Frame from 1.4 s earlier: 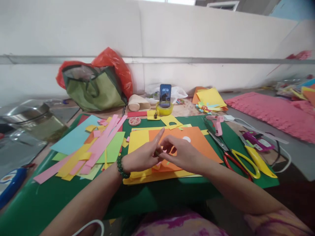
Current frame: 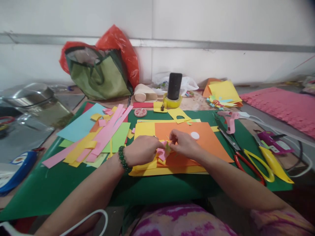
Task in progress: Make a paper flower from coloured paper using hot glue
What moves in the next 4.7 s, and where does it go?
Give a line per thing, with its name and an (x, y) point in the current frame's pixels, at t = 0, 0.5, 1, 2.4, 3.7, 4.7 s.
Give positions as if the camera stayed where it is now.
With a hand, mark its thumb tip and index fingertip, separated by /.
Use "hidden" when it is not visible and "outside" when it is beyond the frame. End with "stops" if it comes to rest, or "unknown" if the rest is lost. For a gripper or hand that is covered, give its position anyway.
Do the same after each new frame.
left hand: (154, 150)/(164, 151) (155, 155)/(163, 154) (151, 154)/(163, 152) (151, 157)/(163, 152) (151, 150)/(161, 149) (150, 132)/(153, 130)
right hand: (172, 145)/(171, 141) (172, 144)/(172, 142) (171, 145)/(172, 142) (171, 144)/(171, 135) (173, 133)/(171, 125) (178, 131)/(173, 122)

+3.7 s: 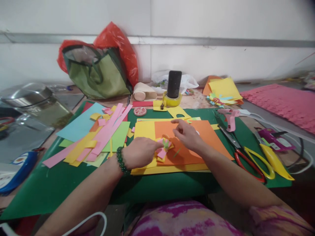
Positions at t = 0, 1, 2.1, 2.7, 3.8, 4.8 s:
left hand: (151, 149)/(161, 148) (150, 130)/(152, 129) (147, 121)/(150, 116) (146, 121)/(149, 116) (147, 122)/(149, 118) (148, 122)/(150, 118)
right hand: (173, 131)/(170, 124) (178, 130)/(172, 120) (166, 91)/(178, 88) (166, 92)/(178, 86) (171, 82)/(176, 88) unknown

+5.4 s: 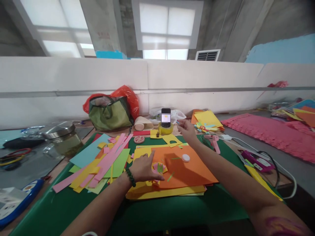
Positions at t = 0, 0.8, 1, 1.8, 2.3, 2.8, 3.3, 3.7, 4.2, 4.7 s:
left hand: (164, 178)/(155, 151) (158, 181)/(160, 150) (157, 180)/(160, 148) (158, 178)/(155, 150) (154, 175)/(160, 151) (159, 161)/(157, 149) (168, 161)/(169, 160) (165, 157)/(161, 163) (134, 133)/(136, 138) (104, 129)/(104, 129)
right hand: (177, 126)/(178, 122) (168, 147)/(166, 144) (168, 148)/(166, 146) (165, 152)/(165, 156) (163, 157)/(163, 159) (175, 143)/(172, 142) (169, 155)/(169, 148) (167, 156)/(165, 150) (190, 137)/(193, 131) (190, 137)/(190, 134)

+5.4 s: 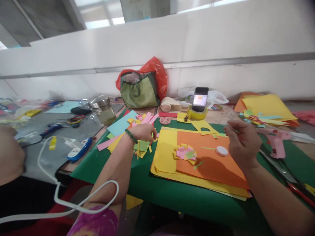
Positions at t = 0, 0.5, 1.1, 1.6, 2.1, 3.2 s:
pale yellow paper sheet: (128, 154) (128, 154) (130, 154) (131, 151) (124, 136) (220, 165)
left hand: (153, 140)/(154, 140) (140, 125)/(139, 127) (130, 160)/(128, 163) (128, 155)/(129, 161) (101, 129)/(104, 130) (184, 191)/(189, 184)
right hand: (226, 127)/(226, 123) (224, 128)/(223, 124) (222, 129)/(221, 126) (222, 129)/(219, 126) (218, 130)/(217, 127) (237, 187)/(221, 180)

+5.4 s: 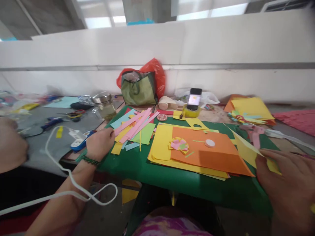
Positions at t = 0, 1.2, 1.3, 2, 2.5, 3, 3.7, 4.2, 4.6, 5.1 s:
pale yellow paper sheet: hidden (220, 151) (220, 151) (220, 151) (220, 151) (222, 150) (209, 161) (222, 168) (207, 164) (223, 163)
pile of coloured paper strips and sheets: (134, 127) (133, 116) (134, 116) (136, 124) stops
left hand: (113, 132)/(112, 136) (120, 127)/(120, 131) (119, 126)/(118, 132) (118, 121)/(120, 122) (116, 122)/(112, 125) (115, 133)/(113, 133) (179, 179)/(183, 163) unknown

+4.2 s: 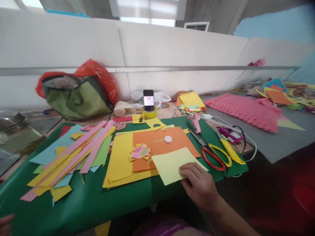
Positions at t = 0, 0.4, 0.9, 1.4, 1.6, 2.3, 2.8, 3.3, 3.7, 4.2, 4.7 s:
small green paper leaf: (144, 152) (144, 152) (144, 152) (144, 152) (145, 152) (132, 143) stops
pink and yellow paper flower: (140, 152) (140, 152) (140, 152) (142, 152) (142, 152) (128, 144) stops
pale yellow paper sheet: (176, 165) (165, 166) (175, 161) (175, 160) (175, 158) (162, 155) (160, 152) stops
right hand: (185, 172)/(179, 176) (171, 175)/(167, 183) (186, 165)/(180, 165) (177, 168)/(171, 171) (178, 166)/(173, 170) (162, 164)/(160, 169) (174, 157)/(172, 160) (175, 155)/(178, 160) (175, 156)/(180, 160) (178, 152)/(181, 158) (177, 157)/(178, 163)

